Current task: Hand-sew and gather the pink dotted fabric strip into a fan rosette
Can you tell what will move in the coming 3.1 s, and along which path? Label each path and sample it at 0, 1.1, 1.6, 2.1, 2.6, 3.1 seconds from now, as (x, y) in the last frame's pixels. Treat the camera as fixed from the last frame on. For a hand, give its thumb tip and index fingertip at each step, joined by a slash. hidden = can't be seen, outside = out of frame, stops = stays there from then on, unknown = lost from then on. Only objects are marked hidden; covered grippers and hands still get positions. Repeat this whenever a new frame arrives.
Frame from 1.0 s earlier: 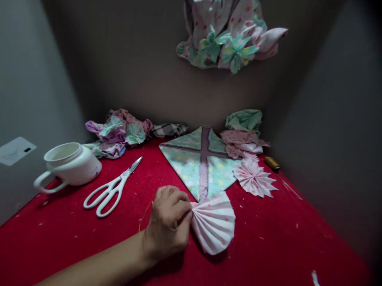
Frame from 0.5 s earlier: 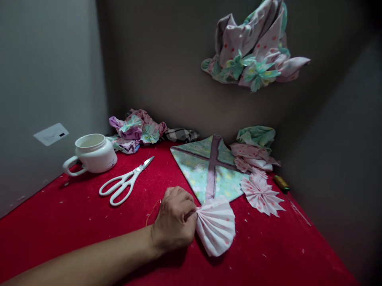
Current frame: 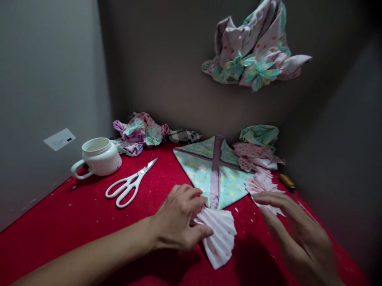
pleated pink dotted fabric strip: (217, 234) (256, 203) (254, 214) stops
right hand: (268, 217)/(262, 207) (258, 207)/(255, 205) (204, 219)/(196, 194) (168, 201)/(168, 213) (194, 139)/(195, 143) (199, 126)/(200, 126)

